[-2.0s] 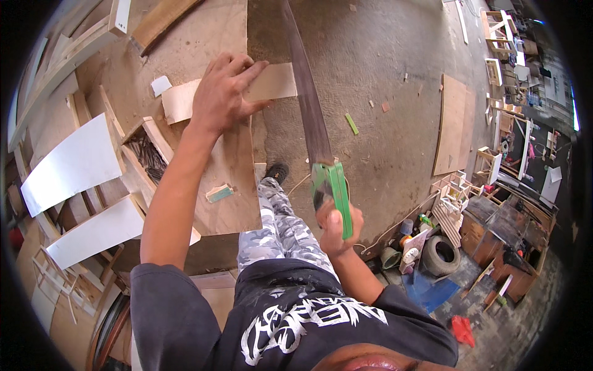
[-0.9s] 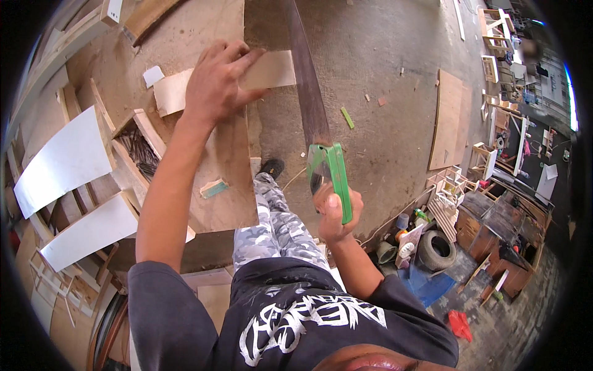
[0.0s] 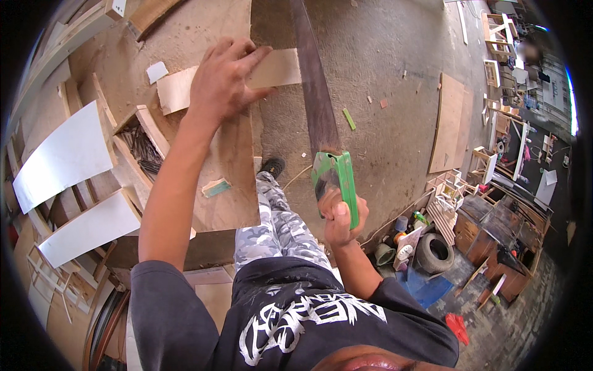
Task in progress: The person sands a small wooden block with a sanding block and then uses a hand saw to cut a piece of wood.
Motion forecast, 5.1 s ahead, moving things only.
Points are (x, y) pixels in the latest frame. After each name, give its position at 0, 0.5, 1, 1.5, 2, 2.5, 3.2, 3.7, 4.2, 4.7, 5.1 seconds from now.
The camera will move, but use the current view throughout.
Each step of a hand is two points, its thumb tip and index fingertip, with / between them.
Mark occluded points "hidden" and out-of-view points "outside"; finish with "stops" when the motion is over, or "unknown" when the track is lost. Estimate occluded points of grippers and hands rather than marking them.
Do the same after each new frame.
hand saw with green handle: (322, 132) (319, 126) (322, 140) (318, 127) (319, 102) (321, 117) (320, 104) (303, 101) (305, 95) (303, 70) (304, 67)
short pale wooden board: (229, 78) (228, 78) (230, 78) (228, 76) (229, 75) (228, 76) (229, 75) (228, 84) (228, 95) (225, 95) (222, 91)
left hand: (269, 89)/(268, 47) (267, 89)/(266, 48) (267, 90)/(265, 48) (267, 89)/(264, 48) (267, 87)/(267, 46) (267, 87)/(267, 45) (268, 87)/(266, 45) (238, 68)/(213, 64) (252, 113)/(235, 76) (249, 97)/(228, 75) (231, 67)/(219, 38)
right hand: (338, 203)/(331, 212) (331, 198)/(325, 204) (332, 206)/(326, 211) (330, 197)/(325, 203) (333, 176)/(326, 187) (335, 188)/(328, 199) (334, 172)/(327, 187) (316, 164)/(313, 173) (316, 152)/(312, 170) (323, 122)/(318, 149) (327, 121)/(321, 151)

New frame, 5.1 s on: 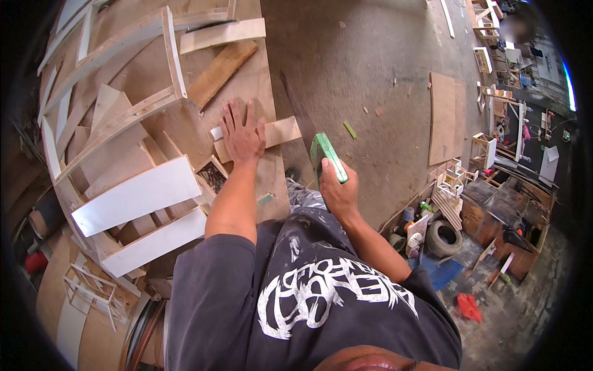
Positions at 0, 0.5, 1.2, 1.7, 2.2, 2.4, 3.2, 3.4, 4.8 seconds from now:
hand saw with green handle: (309, 132) (314, 137) (322, 143) (321, 144) (317, 142) (309, 127) (312, 134) (309, 125) (326, 161)
right hand: (324, 161)/(323, 176) (333, 168)/(336, 183) (343, 169)/(343, 188) (336, 172)/(338, 187) (331, 173)/(331, 183) (325, 159)/(327, 171) (324, 159)/(326, 173) (321, 149)/(324, 162) (339, 189)/(340, 205)

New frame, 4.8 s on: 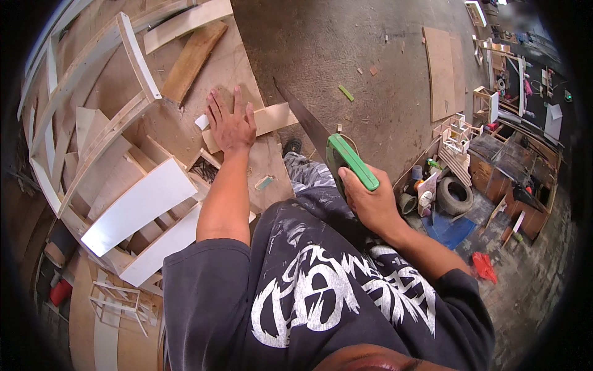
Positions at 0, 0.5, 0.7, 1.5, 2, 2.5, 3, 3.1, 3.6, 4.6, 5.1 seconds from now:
hand saw with green handle: (321, 137) (313, 124) (297, 103) (308, 120) (303, 112) (295, 101) (291, 98) (293, 103) (290, 98) (297, 106) (298, 126)
right hand: (339, 167)/(342, 184) (332, 152)/(336, 165) (309, 113)/(314, 129) (324, 143)/(329, 156) (321, 139)/(329, 150) (308, 122)/(317, 132) (308, 118)/(315, 127) (308, 121)/(316, 130) (307, 116)/(314, 126) (314, 122)/(320, 133) (304, 141)/(312, 146)

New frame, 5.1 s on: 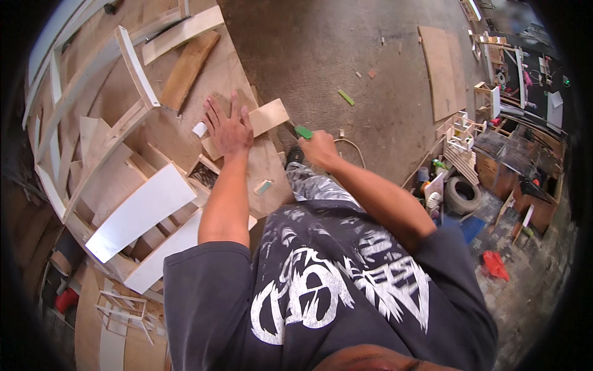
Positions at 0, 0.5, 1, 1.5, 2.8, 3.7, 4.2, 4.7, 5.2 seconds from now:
hand saw with green handle: (296, 129) (309, 119) (353, 86) (385, 5) hidden hidden hidden hidden hidden
short pale wooden board: (246, 127) (246, 125) (246, 126) (304, 60) hidden hidden hidden hidden outside
left hand: (244, 108)/(232, 91) (246, 105)/(233, 88) (263, 131)/(250, 105) (323, 62)/(292, 47) unknown
right hand: (301, 144)/(310, 148) (319, 133)/(323, 139) (352, 108)/(355, 112) (386, 49)/(391, 51) unknown

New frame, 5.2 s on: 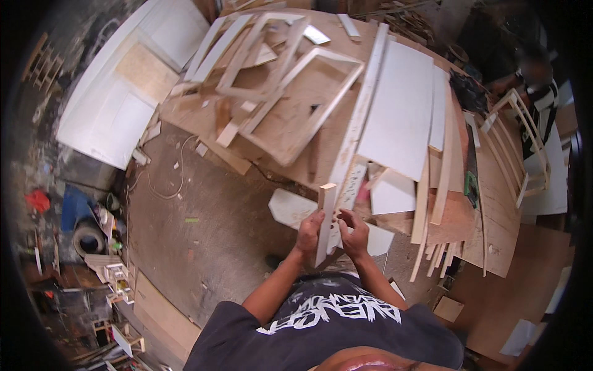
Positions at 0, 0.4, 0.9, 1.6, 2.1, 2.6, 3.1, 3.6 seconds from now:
short pale wooden board: (326, 224) (207, 241) (180, 180) (185, 115) (173, 86) (173, 73) stops
long brown sanding block: (223, 116) (223, 116) (223, 116) (230, 113) (174, 77) (164, 65) stops
left hand: (318, 211)/(331, 211) (198, 233)/(209, 225) (175, 173)/(185, 170) (181, 120)/(189, 114) (167, 88)/(181, 80) (171, 79)/(179, 65) (170, 80)/(179, 68) (170, 83)/(179, 70)
right hand: (340, 220)/(341, 208) (224, 216)/(223, 209) (208, 162)/(211, 156) (229, 116)/(243, 105) (177, 78)/(193, 70) (167, 72)/(180, 61) stops

